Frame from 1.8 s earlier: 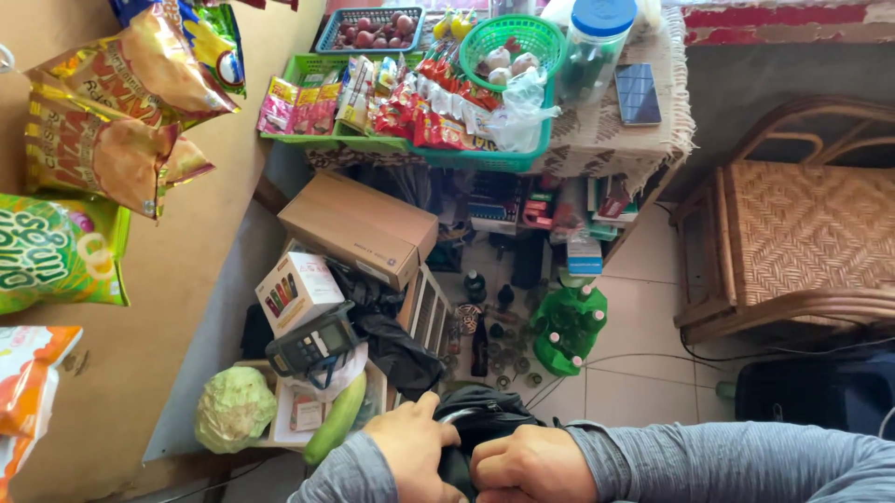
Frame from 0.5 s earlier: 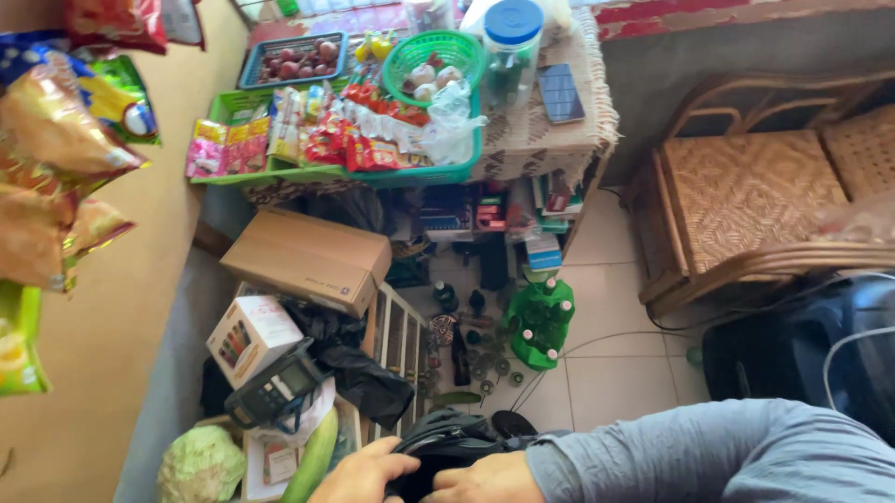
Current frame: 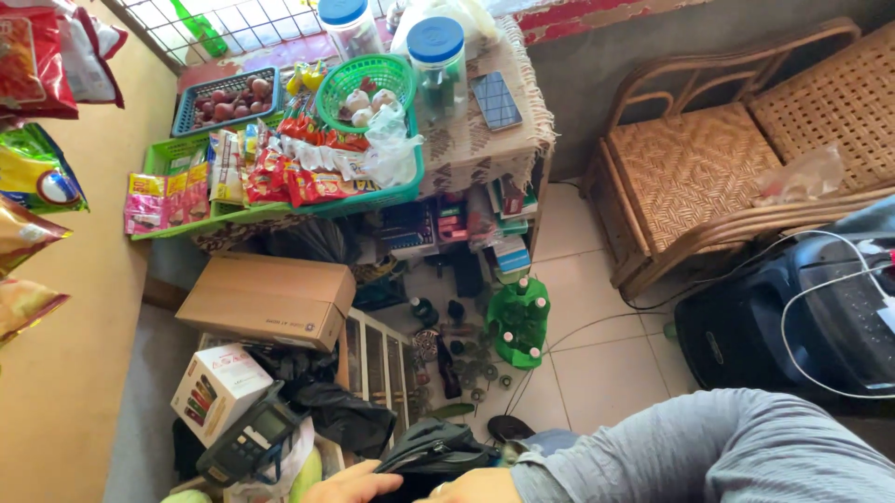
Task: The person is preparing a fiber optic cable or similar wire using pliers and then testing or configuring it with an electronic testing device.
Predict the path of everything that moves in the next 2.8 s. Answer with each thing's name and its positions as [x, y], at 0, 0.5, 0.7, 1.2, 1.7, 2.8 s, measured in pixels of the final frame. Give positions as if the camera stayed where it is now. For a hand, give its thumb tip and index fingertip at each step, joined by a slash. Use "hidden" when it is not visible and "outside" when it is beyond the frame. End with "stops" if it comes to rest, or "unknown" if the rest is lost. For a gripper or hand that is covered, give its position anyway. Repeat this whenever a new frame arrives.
red-handled pliers: hidden hidden outside [562, 486] outside outside
left hand: [373, 502]/[392, 483] outside/[398, 466] outside/[408, 475] [376, 484]/[384, 457] [374, 492]/[384, 474] outside
right hand: outside outside outside [512, 502]/[498, 480] outside outside

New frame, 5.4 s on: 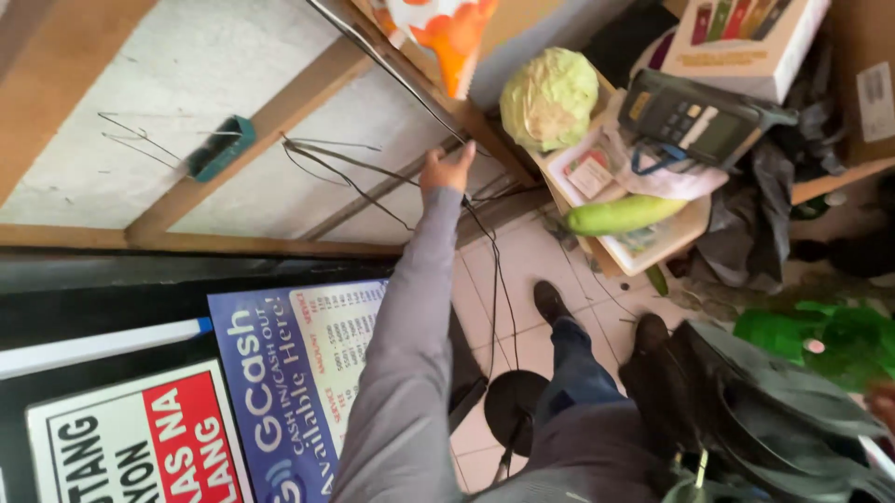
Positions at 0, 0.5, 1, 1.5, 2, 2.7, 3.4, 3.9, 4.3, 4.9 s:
gray handheld optical power meter: [695, 122] [695, 122] [695, 122] [695, 122] [700, 94] [708, 87] [670, 96] [668, 124] [660, 145] [666, 166]
fiber optic cable with green connector: [454, 134] [431, 167] [466, 248] [491, 324] [533, 255] [552, 241] [550, 174] [562, 187] [546, 184] [678, 101]
left hand: [471, 145]/[435, 150] [422, 153]/[435, 157] [337, 254]/[366, 239] [437, 274]/[435, 233] [662, 149]/[693, 104] [669, 119]/[678, 70] [636, 142]/[630, 79] [640, 164]/[633, 105] [642, 171]/[629, 121] [641, 186]/[636, 126]

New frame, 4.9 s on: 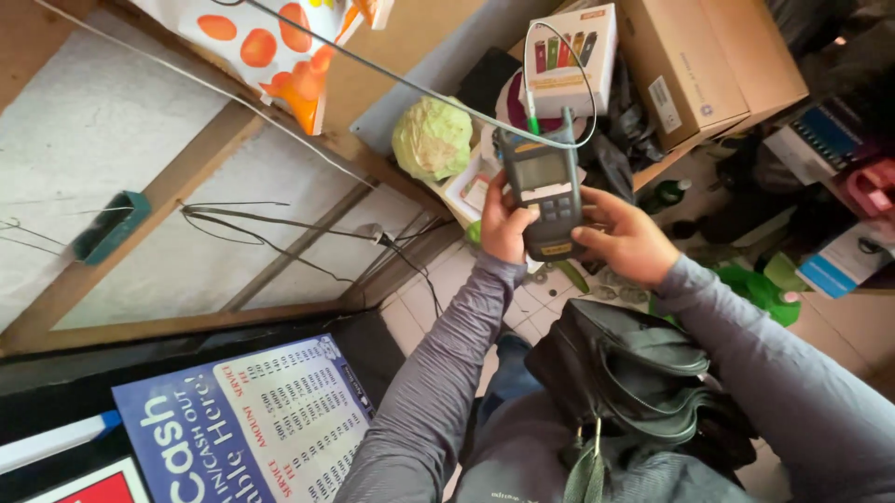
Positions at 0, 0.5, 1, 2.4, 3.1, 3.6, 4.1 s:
gray handheld optical power meter: [543, 191] [506, 182] [509, 183] [513, 186] [514, 187] [512, 186] [485, 160]
fiber optic cable with green connector: [538, 138] [497, 151] [499, 153] [504, 157] [511, 161] [508, 151] [463, 116]
left hand: [531, 211]/[514, 163] [497, 200]/[471, 163] [501, 201]/[477, 161] [506, 205]/[479, 162] [503, 209]/[480, 165] [506, 221]/[470, 177] [518, 388]/[519, 386]
right hand: [577, 233]/[570, 189] [540, 223]/[533, 182] [543, 223]/[534, 179] [546, 228]/[539, 184] [547, 231]/[540, 186] [549, 223]/[539, 179] [527, 188]/[514, 150]

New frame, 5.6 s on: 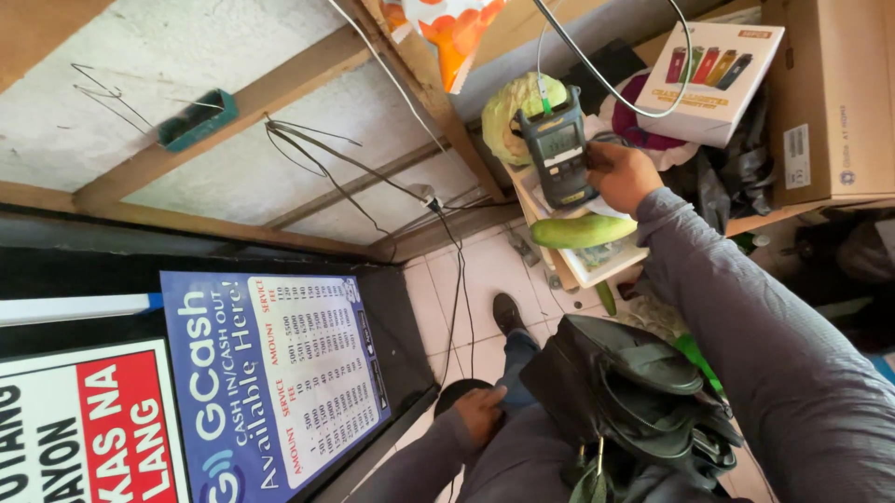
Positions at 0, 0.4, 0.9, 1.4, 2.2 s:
black smartphone: hidden hidden hidden [472, 397] [537, 322]
left hand: [498, 418]/[497, 412] [480, 446]/[481, 429] [505, 440]/[485, 452] [462, 444]/[476, 399] [473, 394]/[594, 321]
right hand: [588, 179]/[585, 149] [606, 202]/[605, 175] [674, 258]/[666, 230] [672, 328]/[654, 288] [591, 401]/[591, 275]

